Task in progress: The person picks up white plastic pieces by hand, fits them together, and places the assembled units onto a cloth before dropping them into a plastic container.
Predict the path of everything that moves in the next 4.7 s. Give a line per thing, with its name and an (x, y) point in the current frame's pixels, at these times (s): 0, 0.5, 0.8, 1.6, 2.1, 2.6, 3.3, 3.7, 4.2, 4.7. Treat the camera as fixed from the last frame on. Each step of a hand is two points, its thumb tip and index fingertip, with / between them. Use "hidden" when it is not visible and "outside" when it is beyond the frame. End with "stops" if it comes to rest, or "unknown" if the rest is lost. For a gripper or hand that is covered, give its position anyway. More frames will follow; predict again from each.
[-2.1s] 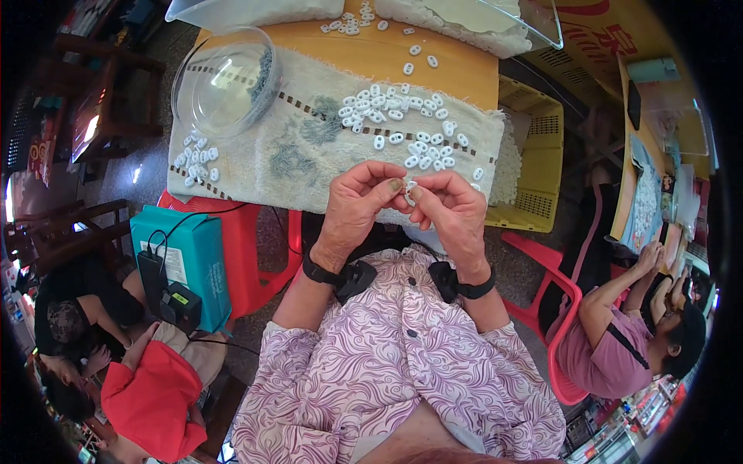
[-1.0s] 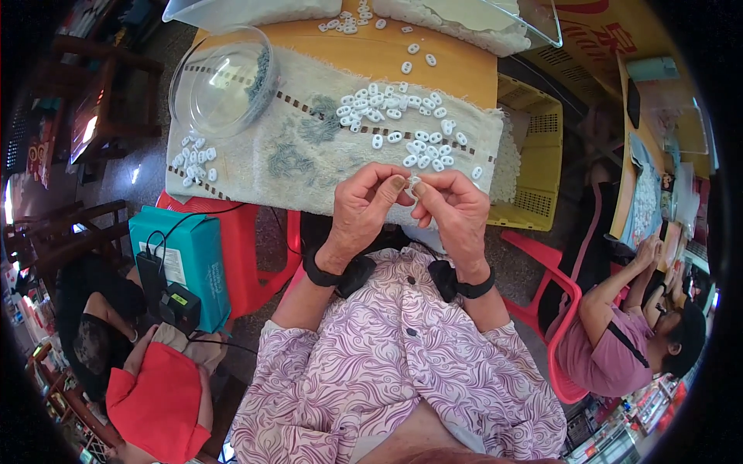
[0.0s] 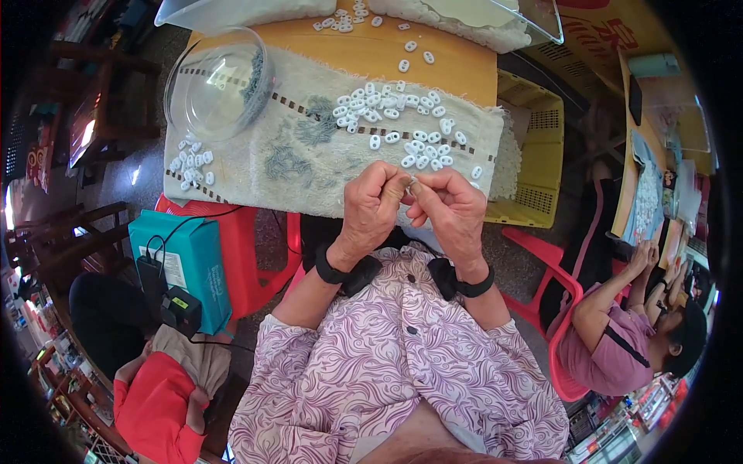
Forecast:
small white plastic insert: (412, 181) (417, 180) (442, 176) (448, 178) (492, 160) (476, 169) (451, 183) (444, 185) (439, 175) (438, 179)
left hand: (406, 175)/(403, 182) (406, 177)/(409, 185) (394, 167)/(395, 168) (408, 181)/(408, 173) (407, 182)/(414, 176) (449, 198)/(457, 189) (422, 193)/(428, 170) (417, 195)/(419, 170) (425, 189)/(422, 169) (425, 188)/(427, 172)
right hand: (419, 186)/(417, 182) (423, 186)/(419, 179) (443, 184)/(442, 178) (450, 186)/(450, 179) (493, 169)/(490, 161) unknown

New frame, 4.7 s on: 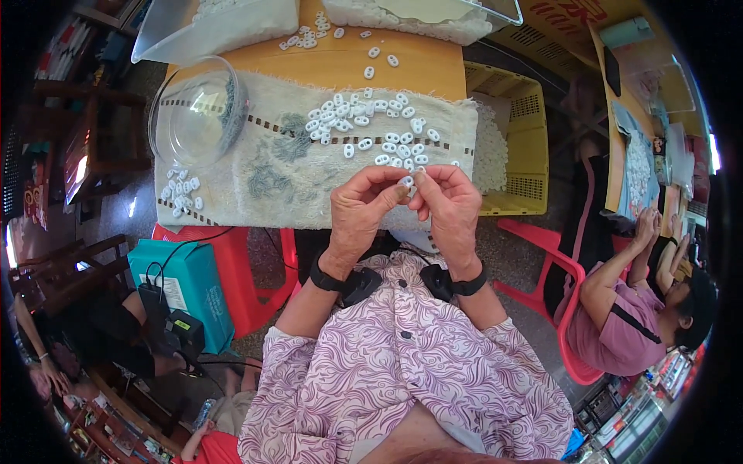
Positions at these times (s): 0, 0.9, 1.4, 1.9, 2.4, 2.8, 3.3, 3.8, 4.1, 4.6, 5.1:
small white plastic insert: (414, 178) (412, 185) (409, 186) (408, 186) (408, 186) (406, 187) (405, 190) stops
white oval two-hole plastic shell: (405, 182) (395, 183) (395, 184) (395, 186) (394, 186) (397, 187) (398, 190) stops
left hand: (402, 190)/(403, 173) (394, 195)/(397, 168) (394, 197)/(396, 171) (398, 198)/(397, 172) (398, 198)/(398, 173) (399, 202)/(399, 177) (399, 204)/(401, 181) stops

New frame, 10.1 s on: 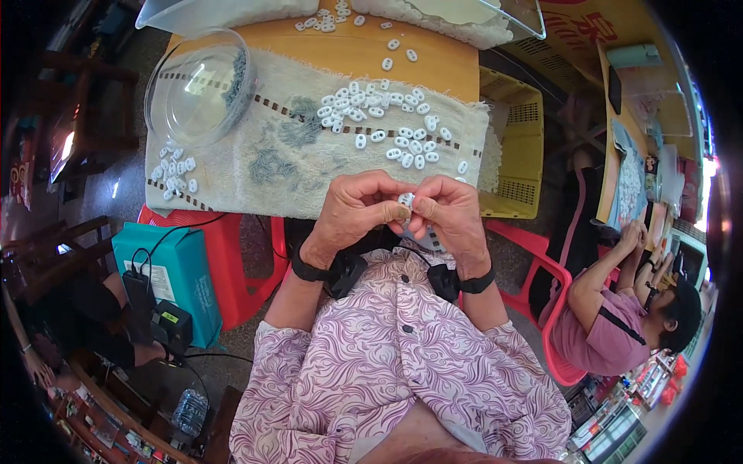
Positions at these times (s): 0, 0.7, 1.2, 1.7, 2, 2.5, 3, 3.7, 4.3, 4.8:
white oval two-hole plastic shell: (406, 200) (411, 191) (397, 177) hidden hidden hidden hidden hidden hidden hidden
left hand: (405, 210)/(411, 192) (411, 204)/(416, 184) (399, 187)/(401, 169) outside (268, 9)/(272, 8) (363, 160)/(362, 150) (382, 181)/(379, 172) (384, 181)/(381, 171) (383, 176)/(386, 170) (393, 179)/(397, 177)
right hand: (419, 198)/(416, 199) (425, 187)/(419, 191) (425, 191)/(414, 187) (433, 181)/(423, 178) (453, 181)/(443, 176) (455, 174)/(449, 171) (411, 171)/(413, 162) (403, 167)/(409, 158) (416, 168)/(412, 164) (410, 182)/(405, 170)

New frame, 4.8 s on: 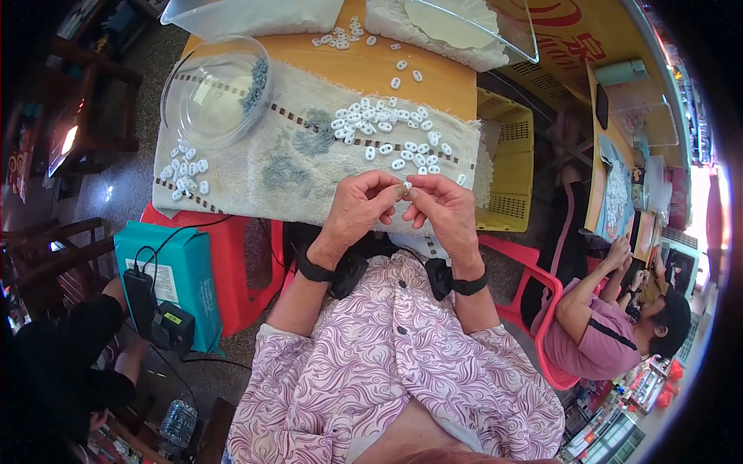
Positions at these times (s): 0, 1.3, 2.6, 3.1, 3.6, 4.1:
small white plastic insert: (407, 184) (404, 188) hidden (412, 184) (430, 180) (425, 184)
tiny metal spring: hidden hidden hidden hidden (300, 150) (371, 179)
left hand: (399, 188)/(402, 187) (378, 182)/(379, 185) (299, 154)/(301, 149) (300, 154)/(300, 150) (296, 156)/(296, 151) (364, 176)/(367, 171)

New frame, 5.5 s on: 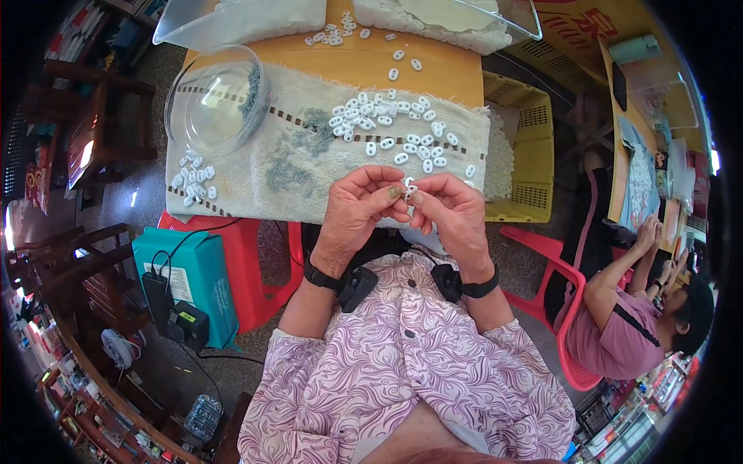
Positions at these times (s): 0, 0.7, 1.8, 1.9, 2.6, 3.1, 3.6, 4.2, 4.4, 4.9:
left hand: (395, 189)/(399, 175) (397, 191)/(399, 177) (399, 190)/(401, 190) (399, 190)/(401, 191) (399, 187)/(401, 188) (400, 185)/(403, 182) (403, 189)/(401, 185) (401, 190)/(400, 192) (399, 188)/(404, 189) (399, 187)/(407, 190)

